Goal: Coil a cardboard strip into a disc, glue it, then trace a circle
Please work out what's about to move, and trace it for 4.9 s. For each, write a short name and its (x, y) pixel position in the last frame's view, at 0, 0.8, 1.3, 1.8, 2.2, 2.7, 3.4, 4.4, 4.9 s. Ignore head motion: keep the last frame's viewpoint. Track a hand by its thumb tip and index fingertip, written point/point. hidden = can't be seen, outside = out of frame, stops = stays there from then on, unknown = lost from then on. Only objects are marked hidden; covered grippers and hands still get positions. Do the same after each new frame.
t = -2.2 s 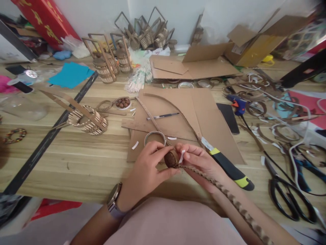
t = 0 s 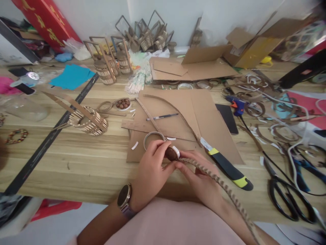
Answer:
coiled corrugated cardboard strip: (172, 154) (173, 156) (174, 161) (175, 157) (175, 160) (176, 162) (177, 163) (178, 168) (177, 168)
small white tape piece: (176, 151) (176, 150) (177, 152) (179, 151) (179, 153) (180, 155) (181, 157) (232, 137) (260, 147)
left hand: (176, 157)/(173, 142) (174, 156)/(170, 149) (176, 157)/(172, 151) (175, 154)/(171, 148) (176, 157)/(173, 150) (178, 159)/(175, 154) (178, 159)/(175, 154) (181, 165)/(177, 159) (179, 165)/(176, 159)
right hand: (175, 164)/(175, 154) (190, 179)/(178, 170) (178, 157)/(179, 158) (187, 155)/(183, 157) (187, 156)/(183, 162) (188, 160)/(183, 166) (189, 159)/(186, 165) (234, 141)/(235, 143) (267, 147)/(266, 145)

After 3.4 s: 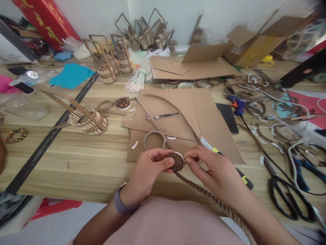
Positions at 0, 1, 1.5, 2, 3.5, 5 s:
coiled corrugated cardboard strip: (177, 162) (178, 167) (177, 167) (174, 157) (178, 162) (174, 149)
small white tape piece: (181, 156) (232, 136) (260, 146) (245, 155) stops
left hand: (177, 159)/(175, 153) (180, 164)/(177, 158) (179, 164)/(176, 158) (175, 156)/(169, 150) (179, 159)/(170, 157) (172, 150)/(177, 149)
right hand: (189, 158)/(186, 164) (234, 140)/(235, 142) (267, 146)/(266, 145) (210, 162)/(206, 154) (186, 161)/(186, 161) (177, 150)/(179, 157)

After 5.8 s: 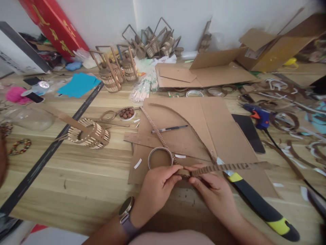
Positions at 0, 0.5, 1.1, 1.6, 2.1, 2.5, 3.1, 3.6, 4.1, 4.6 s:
coiled corrugated cardboard strip: (183, 174) (186, 179) (189, 174) (191, 184) (191, 178) (192, 181) (192, 182) (192, 182) (192, 185) (192, 182)
left hand: (180, 175)/(187, 170) (177, 181)/(186, 176) (186, 177)/(192, 175) (181, 186)/(190, 180) (184, 178)/(190, 176) (178, 181)/(189, 175) (191, 188)/(195, 184) (183, 184)/(191, 182) (185, 184)/(193, 175) (185, 181)/(189, 181)
right hand: (188, 175)/(184, 176) (187, 182)/(200, 199) (196, 179)/(196, 187) (198, 185)/(186, 181) (200, 183)/(194, 177) (200, 184)/(190, 176) (198, 187)/(195, 185) (201, 186)/(193, 182) (204, 188)/(194, 182) (203, 185)/(196, 181)

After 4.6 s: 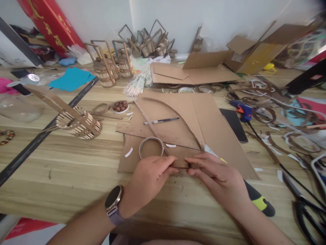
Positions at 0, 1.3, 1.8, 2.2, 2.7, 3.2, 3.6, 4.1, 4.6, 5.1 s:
coiled corrugated cardboard strip: (180, 164) (179, 163) (172, 162) (150, 140) (167, 165) (163, 155) (170, 166) (177, 181) (174, 171) (175, 175)
roll of white double-sided tape: (151, 149) (151, 149) (151, 149) (156, 145) (162, 139) (150, 135) (163, 140) (177, 149) (168, 142) (170, 145)
left hand: (174, 164)/(177, 165) (175, 165)/(182, 147) (179, 168)/(178, 150) (159, 144)/(156, 129) (173, 178)/(177, 156) (168, 160)/(167, 148) (180, 180)/(178, 155) (188, 204)/(187, 170) (182, 183)/(180, 160) (177, 184)/(181, 166)
right hand: (189, 165)/(183, 163) (184, 166)/(184, 171) (182, 171)/(182, 172) (163, 166)/(156, 161) (178, 144)/(172, 145) (156, 232)/(139, 223) (197, 142)/(194, 138) (196, 145)/(192, 145) (205, 141)/(199, 133) (193, 150)/(185, 149)

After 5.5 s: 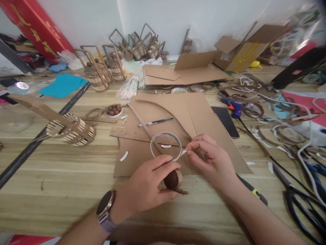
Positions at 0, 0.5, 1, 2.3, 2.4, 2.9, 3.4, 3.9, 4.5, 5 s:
coiled corrugated cardboard strip: (173, 180) (162, 160) (165, 166) (170, 170) (170, 171) (170, 172) (171, 173) (171, 173) (167, 167) (166, 164)
roll of white double-sided tape: (166, 147) (150, 135) (148, 146) stops
small white tape piece: (183, 152) (213, 133) (185, 158) (179, 165) (178, 165) (176, 165) (176, 167) (176, 169) (173, 163) (171, 160)
left hand: (177, 188)/(181, 168) (169, 169)/(167, 150) (175, 177)/(172, 154) (177, 182)/(177, 156) (177, 183)/(177, 157) (178, 184)/(177, 157) (178, 185)/(177, 159) (177, 182)/(178, 156) (168, 172)/(175, 155) (164, 168)/(172, 152)
right hand: (189, 149)/(186, 153) (209, 132)/(210, 134) (187, 158)/(186, 156) (177, 166)/(178, 163) (176, 168)/(178, 164) (175, 173)/(175, 163) (173, 176)/(170, 147) (172, 177)/(170, 166) (181, 160)/(181, 161) (173, 165)/(172, 166)

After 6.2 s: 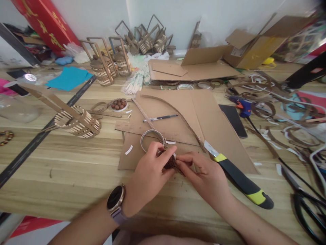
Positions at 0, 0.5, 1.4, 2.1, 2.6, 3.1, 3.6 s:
small white tape piece: (174, 157) (174, 157) (174, 156) (209, 142) (259, 163) stops
left hand: (167, 164)/(176, 149) (167, 165)/(176, 150) (167, 164)/(176, 148) (164, 168)/(171, 152) (164, 167)/(173, 153) (170, 168)/(172, 149) (175, 170)/(175, 151)
right hand: (180, 159)/(176, 162) (180, 160)/(177, 163) (180, 160)/(177, 163) (216, 142)/(214, 147) (294, 156)/(288, 155) (197, 178)/(194, 174) (189, 166)/(187, 170)

